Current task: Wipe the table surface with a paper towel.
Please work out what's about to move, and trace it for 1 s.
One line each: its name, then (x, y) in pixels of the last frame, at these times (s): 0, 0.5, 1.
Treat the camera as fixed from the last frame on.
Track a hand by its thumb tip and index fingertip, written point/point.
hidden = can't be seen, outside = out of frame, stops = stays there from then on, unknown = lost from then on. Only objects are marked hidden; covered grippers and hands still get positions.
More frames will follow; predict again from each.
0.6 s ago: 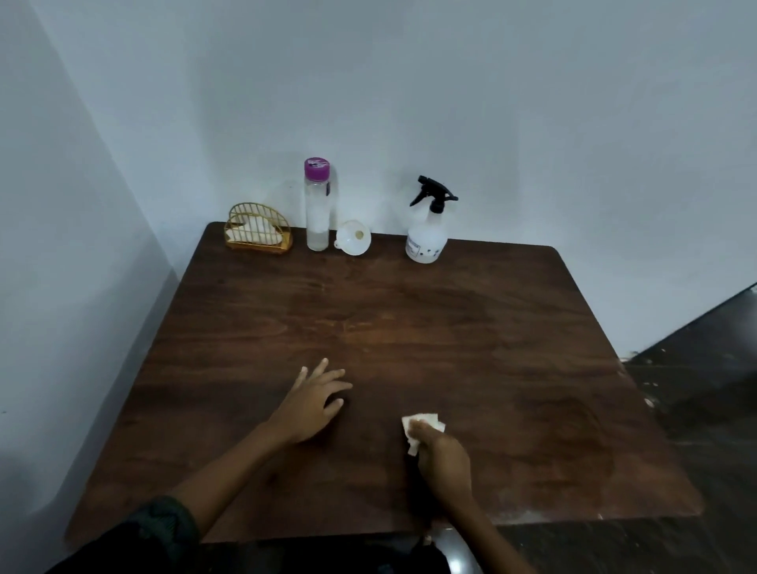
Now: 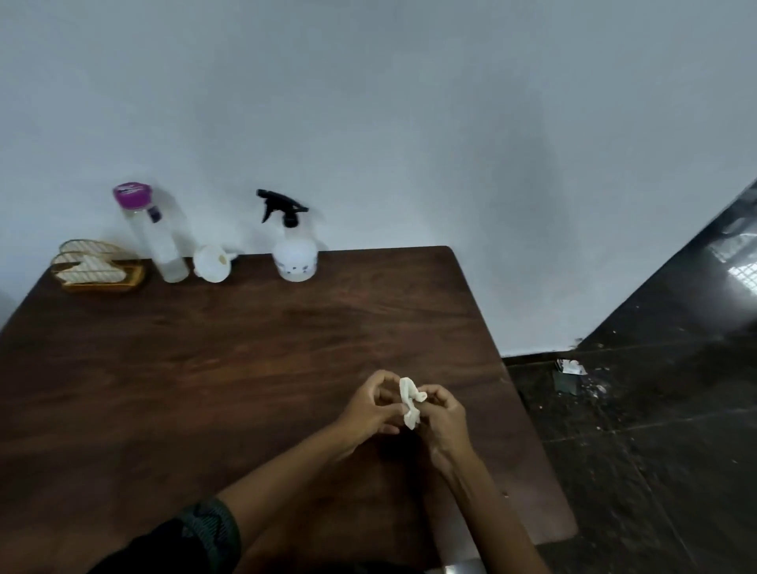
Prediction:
white paper towel: (410, 402) (529, 379) (536, 361)
left hand: (410, 406)/(404, 391) (511, 381)/(519, 379) (539, 355)/(539, 357)
right hand: (408, 410)/(409, 399) (522, 381)/(521, 374) (554, 367)/(549, 355)

